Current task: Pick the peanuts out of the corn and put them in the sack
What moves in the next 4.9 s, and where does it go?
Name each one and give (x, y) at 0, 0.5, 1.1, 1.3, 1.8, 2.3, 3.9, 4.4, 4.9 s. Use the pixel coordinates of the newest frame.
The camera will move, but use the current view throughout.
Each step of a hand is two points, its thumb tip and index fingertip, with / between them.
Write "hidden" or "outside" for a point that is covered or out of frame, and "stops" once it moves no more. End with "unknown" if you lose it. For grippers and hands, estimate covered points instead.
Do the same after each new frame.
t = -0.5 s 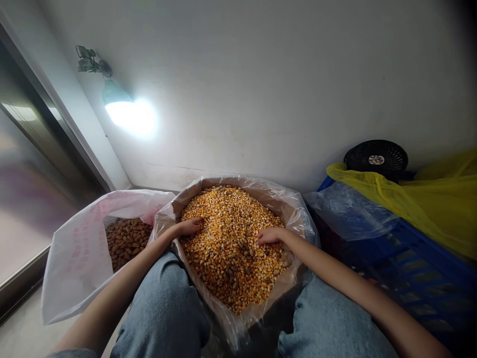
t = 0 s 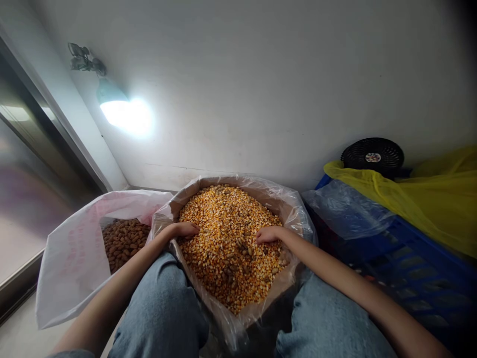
right hand: (258, 246)/(261, 248) (257, 245)/(260, 248) (258, 245)/(261, 248) (258, 245)/(261, 248) (257, 246)/(262, 248) (258, 243)/(260, 247) (248, 250)/(254, 252) (253, 211)/(250, 215) (242, 235)/(250, 237)

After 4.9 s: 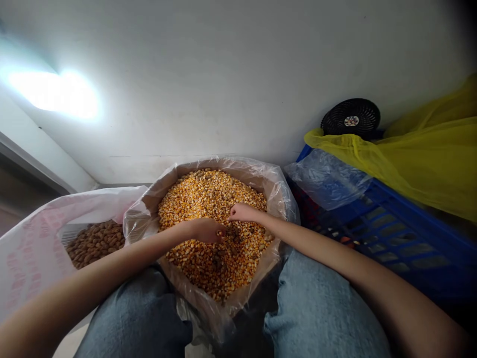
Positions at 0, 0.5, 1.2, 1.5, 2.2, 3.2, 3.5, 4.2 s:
handful of peanuts: hidden hidden (239, 210) (237, 210) hidden (240, 196) (239, 215) hidden
left hand: (216, 240)/(218, 239) (219, 243)/(222, 236) (219, 247)/(218, 242) (223, 249)/(218, 249) (222, 256)/(221, 253) (226, 256)/(227, 256) (221, 276)/(224, 277) (227, 267)/(228, 269)
right hand: (225, 220)/(234, 221) (226, 222)/(231, 222) (225, 205)/(228, 209) (227, 205)/(230, 208) (227, 234)/(227, 231) (233, 182)/(236, 190) (225, 216)/(231, 217) (228, 258)/(233, 250)

